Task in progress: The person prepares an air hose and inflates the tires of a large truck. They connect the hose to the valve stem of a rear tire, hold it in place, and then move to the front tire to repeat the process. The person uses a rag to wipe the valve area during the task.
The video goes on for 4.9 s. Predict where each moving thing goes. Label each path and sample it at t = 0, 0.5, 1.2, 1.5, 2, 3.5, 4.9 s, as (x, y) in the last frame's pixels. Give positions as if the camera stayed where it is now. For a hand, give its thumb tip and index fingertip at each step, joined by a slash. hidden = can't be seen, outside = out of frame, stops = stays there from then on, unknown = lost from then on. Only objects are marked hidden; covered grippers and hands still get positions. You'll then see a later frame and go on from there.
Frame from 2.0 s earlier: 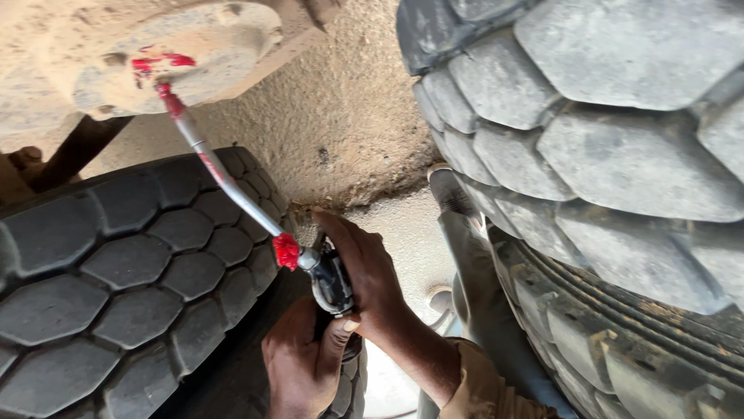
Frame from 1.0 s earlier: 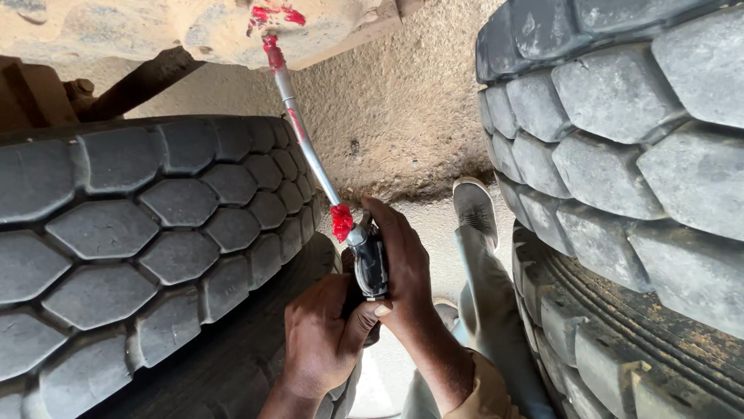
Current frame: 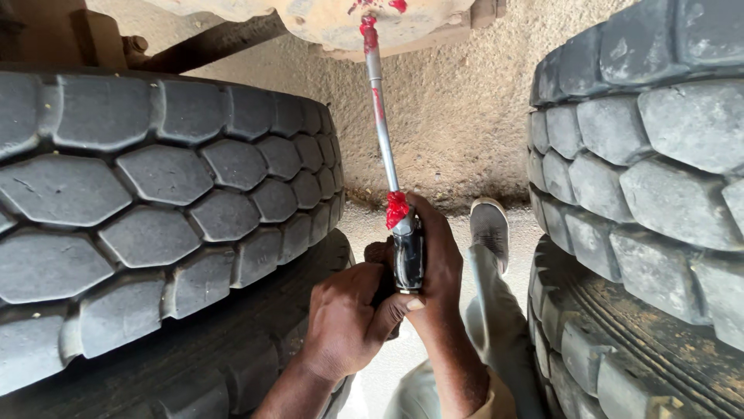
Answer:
right hand: (390, 241)/(414, 197) (396, 238)/(421, 192) (396, 238)/(419, 192) (397, 237)/(418, 195) (396, 235)/(420, 191) (387, 248)/(427, 189) (388, 250)/(420, 200)

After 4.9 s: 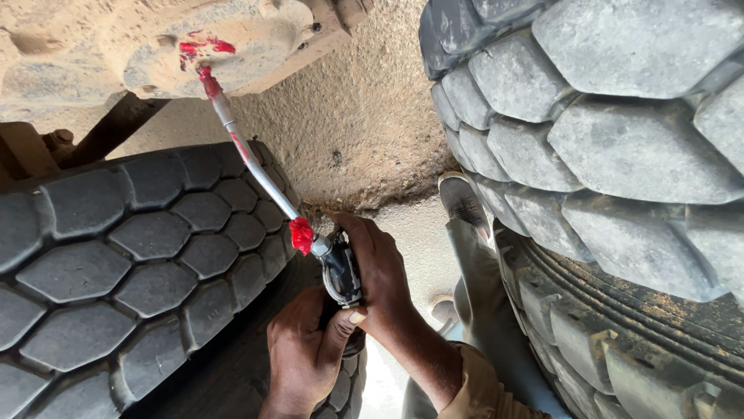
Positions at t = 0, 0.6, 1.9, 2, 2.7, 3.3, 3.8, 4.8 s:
left hand: (364, 305)/(342, 303) (362, 305)/(342, 306) (362, 306)/(338, 304) (363, 307)/(337, 304) (364, 305)/(340, 311) (365, 306)/(334, 311) (365, 306)/(338, 311) (360, 289)/(336, 290)
right hand: (328, 270)/(340, 214) (324, 269)/(339, 202) (325, 266)/(337, 204) (325, 265)/(340, 198) (326, 258)/(336, 209) (330, 255)/(333, 204) (329, 256)/(334, 205) (348, 260)/(345, 188)

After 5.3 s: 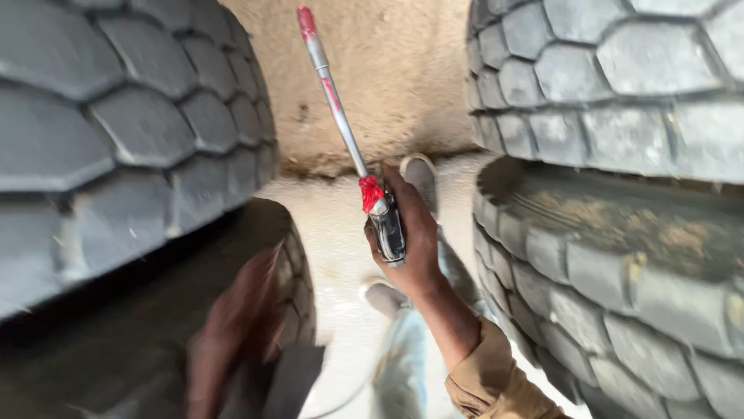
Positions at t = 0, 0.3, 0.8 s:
left hand: (330, 260)/(319, 238) (322, 250)/(316, 233) outside
right hand: (373, 215)/(391, 163) (377, 289)/(390, 248) (423, 390)/(434, 372)

